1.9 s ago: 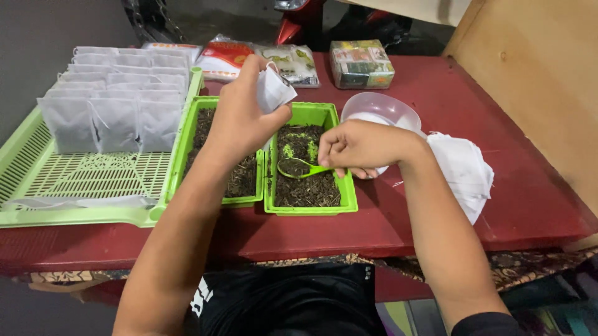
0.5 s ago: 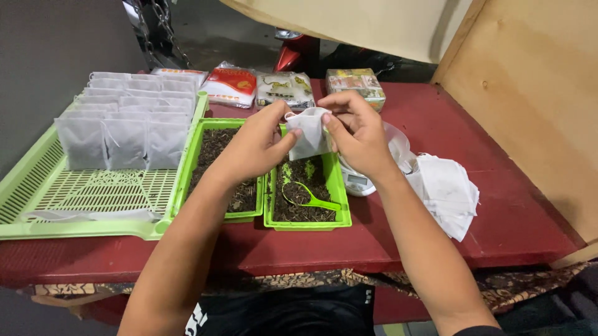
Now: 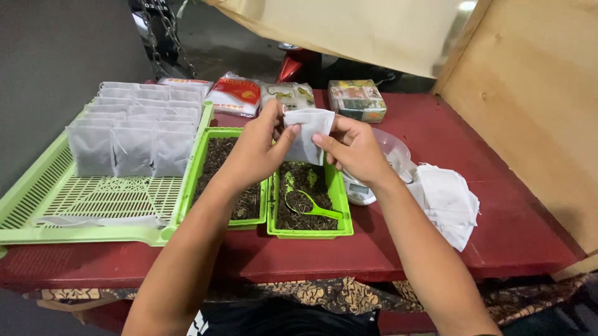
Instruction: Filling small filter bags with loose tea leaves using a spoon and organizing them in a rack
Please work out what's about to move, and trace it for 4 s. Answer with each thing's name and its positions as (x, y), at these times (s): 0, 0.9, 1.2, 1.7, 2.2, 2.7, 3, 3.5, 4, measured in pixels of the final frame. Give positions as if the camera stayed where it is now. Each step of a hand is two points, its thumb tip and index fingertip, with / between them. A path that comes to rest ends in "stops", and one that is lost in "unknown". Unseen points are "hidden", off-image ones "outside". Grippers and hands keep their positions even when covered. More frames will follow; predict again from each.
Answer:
white filter bag: (306, 135) (300, 139) (304, 143) (306, 142) (300, 144) (300, 145) (300, 142) (302, 145) (302, 153)
left hand: (293, 129)/(288, 123) (305, 139)/(295, 136) (304, 138)/(296, 136) (299, 142)/(298, 138) (301, 142)/(298, 141) (300, 144)/(297, 141) (305, 145)/(292, 142) (302, 144)/(298, 147) (297, 140)/(306, 143)
right hand: (316, 136)/(314, 129) (312, 137)/(312, 136) (311, 139)/(311, 135) (316, 130)/(314, 132) (312, 139)/(312, 140) (308, 147)/(311, 142) (309, 151)/(311, 147) (309, 149)/(308, 146) (303, 151)/(316, 157)

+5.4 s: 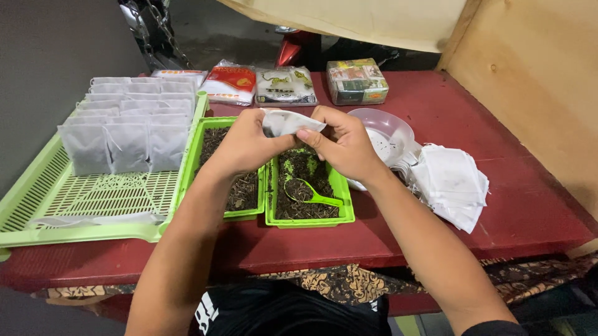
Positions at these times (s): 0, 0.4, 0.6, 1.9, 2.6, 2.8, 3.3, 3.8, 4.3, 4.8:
white filter bag: (291, 123) (292, 126) (293, 124) (303, 110) (301, 111) (301, 111) (299, 106) (285, 92) (287, 95) (289, 101)
green plastic spoon: (309, 194) (309, 194) (309, 194) (309, 194) (309, 194) (309, 194) (309, 194) (309, 194) (300, 181) (329, 147)
left hand: (297, 140)/(293, 131) (292, 141)/(300, 132) (295, 140)/(302, 132) (303, 135)/(286, 129) (288, 131)/(280, 117) (285, 130)/(277, 116) (284, 125)/(272, 112) (278, 117)/(265, 108) (278, 117)/(270, 106) (278, 124)/(279, 106)
right hand: (298, 131)/(310, 142) (301, 127)/(313, 139) (302, 125)/(313, 138) (343, 102)/(333, 97) (326, 117)/(311, 97) (333, 114)/(315, 97) (341, 101)/(326, 87) (328, 216)/(316, 194) (325, 170)/(318, 171) (366, 121)/(363, 123)

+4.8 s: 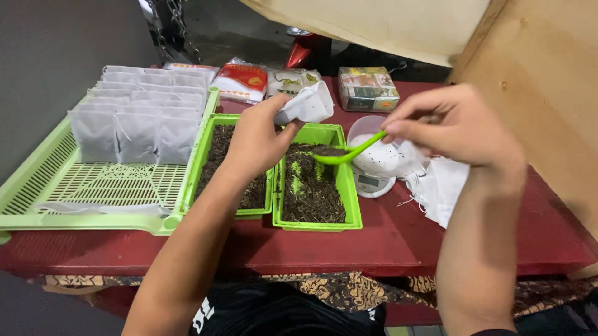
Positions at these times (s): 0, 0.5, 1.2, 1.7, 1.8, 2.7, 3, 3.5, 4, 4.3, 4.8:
white filter bag: (307, 105) (310, 109) (310, 134) (307, 140) (306, 138) (312, 139) (309, 125) (299, 109) (295, 101) (309, 112) (307, 117)
green plastic spoon: (346, 154) (369, 101) (349, 128) (344, 130) (348, 127) (343, 119) (345, 95) (357, 121) (311, 191) stops
left hand: (294, 127)/(297, 108) (300, 129)/(301, 115) (292, 146)/(294, 132) (289, 153)/(290, 133) (288, 151)/(285, 142) (308, 162)/(299, 143) (317, 146)/(312, 128) (307, 129)/(299, 111) (307, 113)/(301, 99) (316, 124)/(313, 113) (316, 113)/(312, 111)
right hand: (387, 131)/(384, 133) (421, 45)/(421, 53) (359, 109)/(374, 95) (360, 111)/(357, 106) (367, 110)/(362, 106) (348, 114)/(347, 109) (364, 101)/(366, 94) (378, 93)/(374, 93) (328, 154)/(337, 170) (316, 137)/(322, 123) (319, 131)/(327, 122)

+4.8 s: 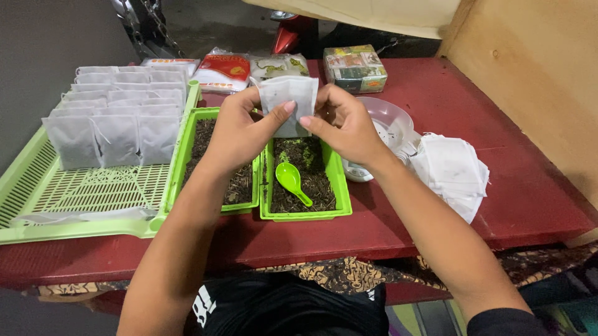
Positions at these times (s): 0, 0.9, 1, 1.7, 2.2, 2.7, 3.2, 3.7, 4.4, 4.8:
white filter bag: (288, 105) (291, 120) (291, 122) (286, 126) (289, 129) (297, 131) (301, 136) (299, 138) (302, 123) (302, 118)
left hand: (295, 101)/(292, 98) (298, 113)/(285, 112) (297, 111)/(291, 115) (299, 116)/(295, 112) (297, 114)/(292, 121) (293, 119)/(296, 117) (300, 123)/(299, 119) (301, 128)/(298, 116) (298, 128)/(296, 120) (296, 119)/(293, 121)
right hand: (302, 119)/(309, 109) (301, 111)/(308, 116) (303, 111)/(309, 114) (302, 115)/(300, 113) (295, 130)/(299, 115) (305, 120)/(310, 117) (307, 125)/(308, 127) (309, 133)/(305, 126) (305, 123)/(312, 123) (306, 115)/(314, 118)

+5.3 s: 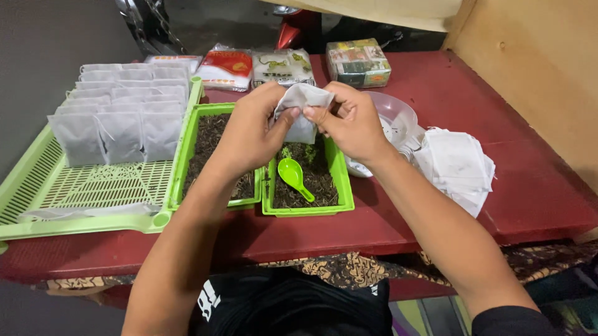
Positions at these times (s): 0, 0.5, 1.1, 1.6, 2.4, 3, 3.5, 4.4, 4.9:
white filter bag: (302, 112) (302, 113) (298, 102) (309, 107) (303, 108) (301, 106) (296, 117) (301, 106) (304, 99)
left hand: (297, 110)/(289, 116) (296, 113)/(288, 117) (291, 100)/(287, 105) (309, 133)/(304, 89) (305, 110)/(286, 113) (299, 105)/(289, 105) (289, 92)/(284, 123) (304, 97)/(294, 115) (302, 99)/(296, 105)
right hand: (305, 107)/(311, 110) (304, 108)/(314, 115) (296, 123)/(297, 99) (316, 100)/(312, 85) (309, 115)/(307, 99) (304, 122)/(299, 100) (297, 127)/(296, 122) (316, 108)/(308, 99) (331, 89)/(317, 85)

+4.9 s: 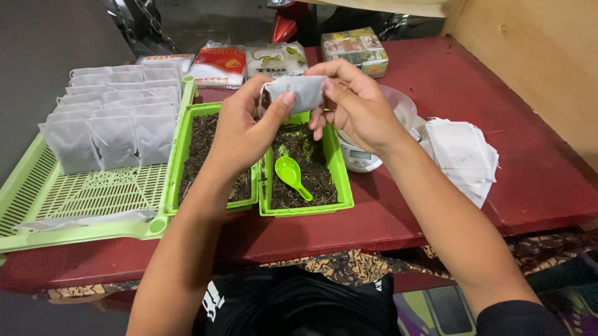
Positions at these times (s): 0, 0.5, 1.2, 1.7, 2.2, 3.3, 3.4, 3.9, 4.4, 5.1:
white filter bag: (295, 95) (311, 114) (303, 113) (302, 116) (300, 117) (384, 83) (389, 78) (387, 80) (375, 88) (372, 93)
left hand: (293, 96)/(287, 103) (301, 107)/(294, 107) (293, 110)/(288, 112) (292, 112)/(289, 114) (292, 114)/(288, 115) (375, 78)/(363, 78) (384, 71)/(379, 72) (376, 71)/(364, 74) (367, 86)/(359, 83) (357, 88)/(357, 82)
right hand: (323, 83)/(309, 80) (324, 79)/(325, 91) (380, 192)/(370, 180) (379, 182)/(366, 172) (378, 180)/(369, 172) (389, 86)/(388, 82) (390, 75)/(395, 78) (391, 70)/(392, 75) (381, 77)/(381, 82) (387, 80)/(384, 80)

